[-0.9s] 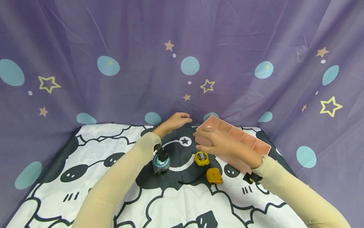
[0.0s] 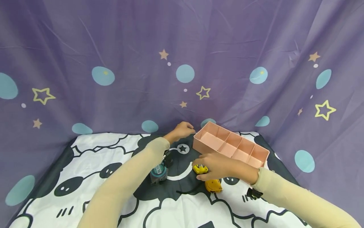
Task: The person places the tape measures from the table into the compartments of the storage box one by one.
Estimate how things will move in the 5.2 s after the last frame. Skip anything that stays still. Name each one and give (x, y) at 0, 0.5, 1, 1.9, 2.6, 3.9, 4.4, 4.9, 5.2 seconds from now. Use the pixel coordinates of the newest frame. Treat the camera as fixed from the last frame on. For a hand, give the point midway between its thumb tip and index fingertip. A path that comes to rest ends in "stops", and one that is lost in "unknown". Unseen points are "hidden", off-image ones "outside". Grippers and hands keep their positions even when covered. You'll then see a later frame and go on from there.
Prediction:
pink storage box with compartments: (231, 149) (231, 149) (231, 149) (229, 148) (230, 148) (201, 132) (184, 129) (177, 132) (175, 134)
left hand: (190, 130) (192, 133) (193, 135) (191, 137) (195, 134) (160, 126) (143, 130) (137, 135) (135, 137)
right hand: (190, 172) (197, 185) (199, 187) (203, 191) (203, 190) (201, 192) (204, 190) stops

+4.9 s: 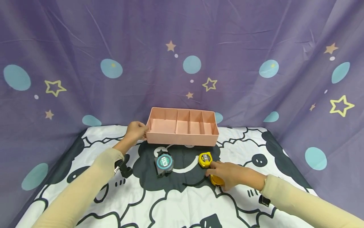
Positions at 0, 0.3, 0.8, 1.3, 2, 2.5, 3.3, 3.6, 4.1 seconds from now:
pink storage box with compartments: (183, 126) (181, 128) (180, 130) stops
orange-yellow tape measure: (217, 180) (217, 180) (217, 180) (217, 180) (217, 180) (217, 180) (210, 182) (210, 184) (211, 185)
right hand: (211, 184) (210, 183) (210, 183) (210, 183) (209, 183) (209, 183) (201, 186) (205, 189) (206, 191)

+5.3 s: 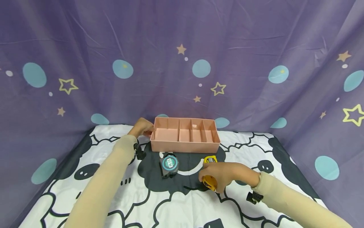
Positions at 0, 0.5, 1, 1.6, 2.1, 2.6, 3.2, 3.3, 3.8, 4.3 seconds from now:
orange-yellow tape measure: (210, 182) (208, 171) (208, 156) (213, 136) (214, 131) (215, 125) (217, 123) (218, 123) (219, 119) (219, 116)
right hand: (206, 189) (202, 176) (201, 161) (206, 141) (208, 134) (208, 128) (211, 126) (211, 126) (213, 122) (212, 118)

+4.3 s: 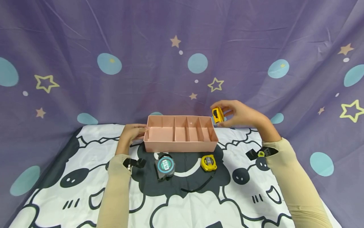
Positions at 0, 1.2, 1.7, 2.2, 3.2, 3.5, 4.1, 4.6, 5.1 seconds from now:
orange-yellow tape measure: (218, 115) (213, 115) (212, 117) (211, 118) (209, 124) (208, 125) (207, 127) stops
right hand: (210, 117) (206, 119) (205, 121) (205, 122) (203, 128) (203, 128) (203, 132) stops

